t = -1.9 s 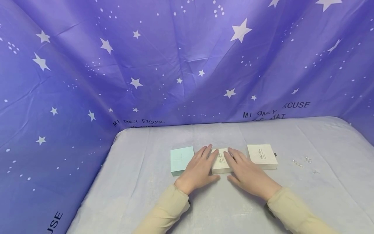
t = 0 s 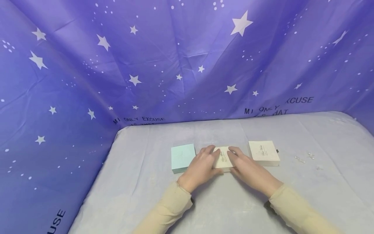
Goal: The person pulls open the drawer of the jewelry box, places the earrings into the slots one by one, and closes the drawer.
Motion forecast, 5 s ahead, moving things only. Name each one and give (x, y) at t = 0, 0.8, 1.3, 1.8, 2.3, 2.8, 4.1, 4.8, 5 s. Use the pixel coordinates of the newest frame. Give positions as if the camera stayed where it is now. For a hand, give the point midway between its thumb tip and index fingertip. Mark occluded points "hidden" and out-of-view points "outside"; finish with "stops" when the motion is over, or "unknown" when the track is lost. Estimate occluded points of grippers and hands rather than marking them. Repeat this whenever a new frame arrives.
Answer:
cream jewelry box with sliding drawer: (224, 159) (226, 168) (228, 181) (228, 183) (228, 183) (228, 182) (228, 182) (231, 183) (232, 183)
left hand: (227, 161) (228, 172) (230, 184) (228, 189) stops
right hand: (234, 160) (238, 172) (238, 183) (239, 186) (238, 185) (242, 177) (246, 184) (258, 183) (260, 183)

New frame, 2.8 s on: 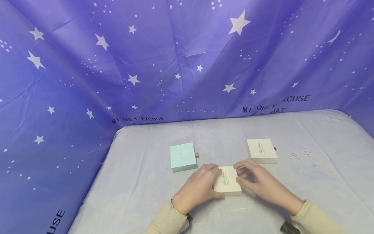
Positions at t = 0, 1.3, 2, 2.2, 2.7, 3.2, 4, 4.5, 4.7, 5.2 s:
right hand: (240, 175) (244, 181) (256, 181) (259, 180) (263, 180) (263, 180) (266, 180) (267, 179) (269, 174) (290, 162)

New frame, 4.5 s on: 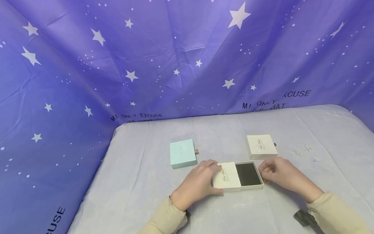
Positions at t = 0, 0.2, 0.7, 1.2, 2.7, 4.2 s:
right hand: (266, 175) (269, 171) (290, 159) (299, 150) stops

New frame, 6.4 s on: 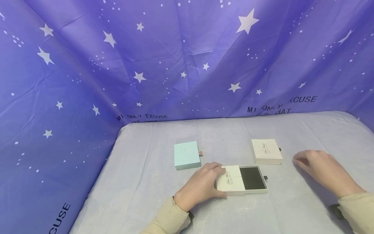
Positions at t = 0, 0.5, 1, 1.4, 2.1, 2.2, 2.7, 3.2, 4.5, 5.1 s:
small silver earring: (294, 161) (288, 159) (276, 162) (267, 164) (252, 172) (251, 173) (248, 174) (247, 172) (246, 172) (249, 174)
right hand: (300, 162) (294, 161) (282, 164) (273, 166) (258, 175) (257, 176) (255, 178) (253, 174) (251, 174) (262, 164)

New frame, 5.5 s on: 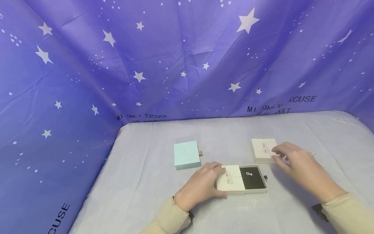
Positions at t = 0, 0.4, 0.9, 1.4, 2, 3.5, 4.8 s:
small silver earring: hidden hidden hidden hidden hidden (284, 155) (286, 162)
right hand: (279, 155) (289, 152) (298, 155) (299, 157) (299, 159) (291, 156) (294, 164)

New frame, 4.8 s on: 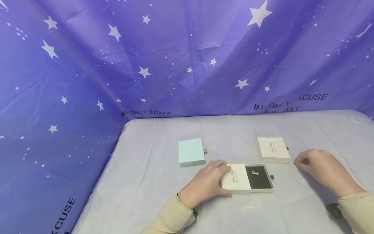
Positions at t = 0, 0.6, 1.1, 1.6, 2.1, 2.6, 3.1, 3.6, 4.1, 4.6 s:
small silver earring: (295, 162) (295, 161) (285, 157) (272, 167) (259, 176) (256, 177) (255, 182) stops
right hand: (303, 165) (301, 161) (292, 159) (279, 168) (264, 179) (261, 180) (261, 186) (261, 186) (266, 179) (275, 174)

